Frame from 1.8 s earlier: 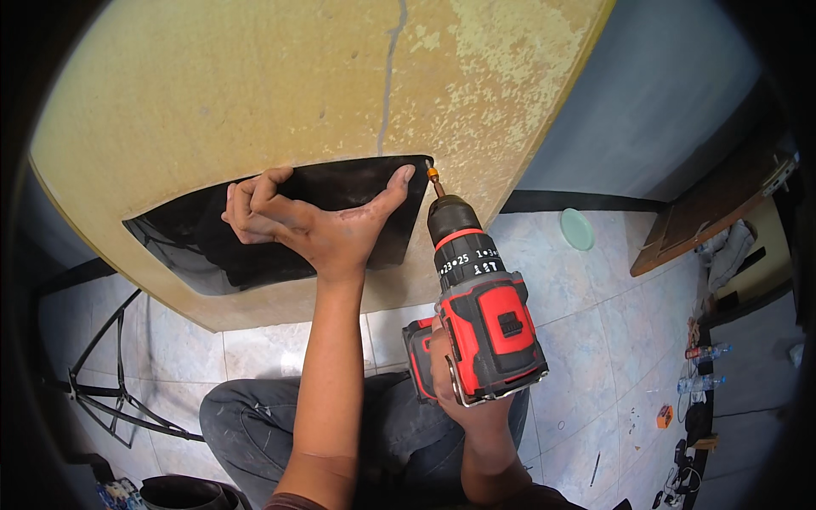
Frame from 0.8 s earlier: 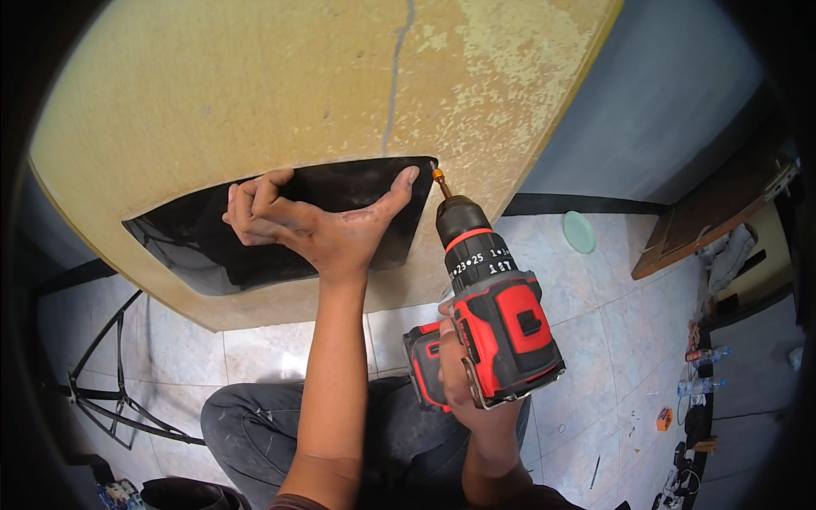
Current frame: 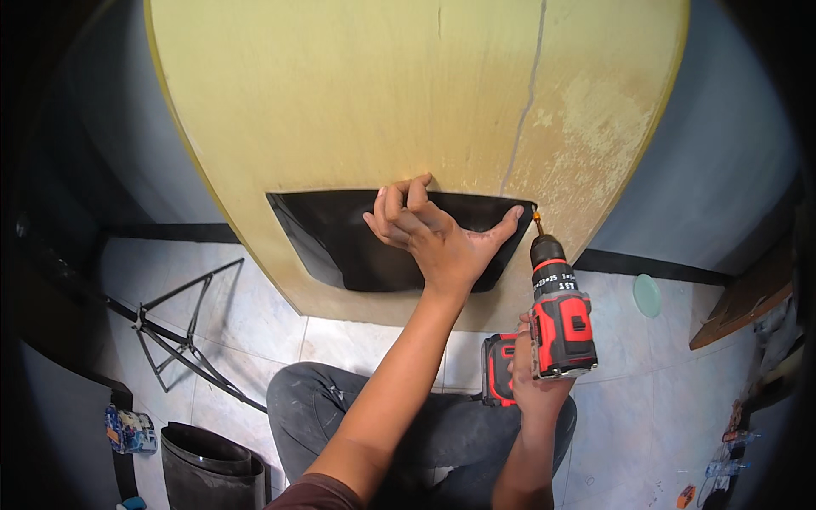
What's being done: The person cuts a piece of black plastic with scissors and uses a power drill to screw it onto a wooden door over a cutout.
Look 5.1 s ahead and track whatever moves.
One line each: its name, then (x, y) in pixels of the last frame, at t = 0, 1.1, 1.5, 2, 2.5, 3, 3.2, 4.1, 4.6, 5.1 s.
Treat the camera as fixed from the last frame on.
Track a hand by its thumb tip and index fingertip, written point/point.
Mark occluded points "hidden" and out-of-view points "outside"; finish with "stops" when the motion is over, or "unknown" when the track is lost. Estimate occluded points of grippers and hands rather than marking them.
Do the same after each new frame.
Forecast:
red and black cordless drill: (557, 319) (539, 308) (548, 309) (550, 300) (534, 275) (526, 267) (524, 262) (527, 259) (533, 270) (537, 263)
black plastic sheet: (393, 242) (428, 236) (426, 239) (401, 230) (425, 211) (409, 212) (405, 212) (412, 205) (420, 211) (424, 208)
left hand: (516, 209)/(424, 171) (514, 197)/(534, 138) (516, 195)/(537, 137) (513, 193)/(536, 135) (511, 176)/(530, 121) (509, 180)/(525, 126) (507, 180)/(523, 126) (510, 170)/(524, 116) (515, 172)/(532, 119) (516, 168)/(532, 117)
right hand: (524, 332)/(527, 321) (498, 332)/(525, 309) (510, 329)/(526, 313) (519, 311)/(523, 303) (500, 296)/(520, 277) (496, 286)/(519, 267) (492, 277)/(516, 260) (495, 279)/(519, 257) (500, 291)/(519, 272) (502, 285)/(520, 266)

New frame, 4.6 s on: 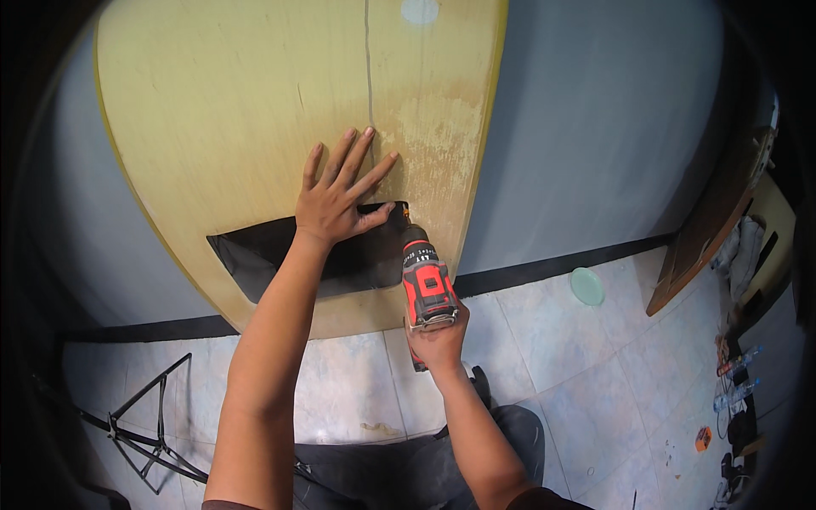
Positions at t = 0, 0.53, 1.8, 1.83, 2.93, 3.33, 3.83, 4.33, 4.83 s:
red and black cordless drill: (427, 283) (431, 276) (435, 276) (435, 276) (435, 272) (436, 271) (435, 270) (437, 270) (435, 261)
right hand: (403, 309)/(414, 288) (405, 304)/(415, 283) (406, 303)/(419, 281) (406, 303)/(418, 281) (410, 300)/(417, 281) (412, 301)/(418, 282) (408, 301)/(416, 280) (407, 295)/(417, 275) (410, 291)/(418, 273)

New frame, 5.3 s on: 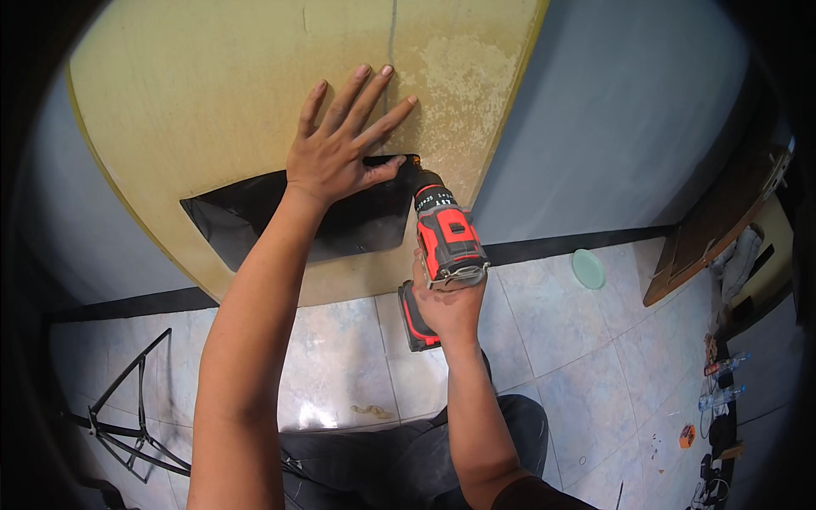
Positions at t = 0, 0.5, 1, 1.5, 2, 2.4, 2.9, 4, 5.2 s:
red and black cordless drill: (447, 236) (446, 234) (446, 233) (447, 235) (445, 235) (443, 234) (434, 239) (534, 320) (518, 321)
black plastic sheet: (306, 217) (306, 217) (306, 217) (305, 217) (304, 217) (306, 216) (304, 218) (323, 210) (302, 212)
right hand: (416, 260)/(424, 247) (415, 264)/(427, 251) (415, 258)/(424, 241) (411, 264)/(425, 244) (415, 262)/(423, 246) (413, 263)/(424, 241) (406, 272)/(419, 249) (505, 326)/(506, 319) (491, 325)/(491, 317)

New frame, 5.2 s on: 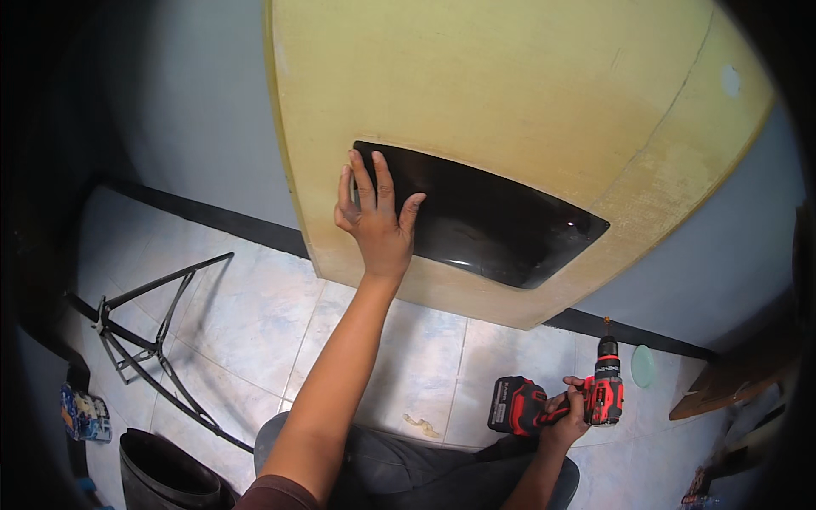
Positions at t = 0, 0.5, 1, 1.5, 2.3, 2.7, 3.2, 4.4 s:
red and black cordless drill: (599, 391) (600, 391) (598, 392) (613, 368) (627, 321) stops
left hand: (422, 192)/(378, 153) (420, 186)/(374, 145) (452, 200)/(377, 143) stops
right hand: (576, 387)/(577, 380) (571, 388)/(573, 381) (566, 392)/(568, 383) (575, 369)/(578, 358) (590, 319)/(596, 311) (586, 320)/(594, 313) (588, 323)/(593, 316) (587, 317)/(592, 311)

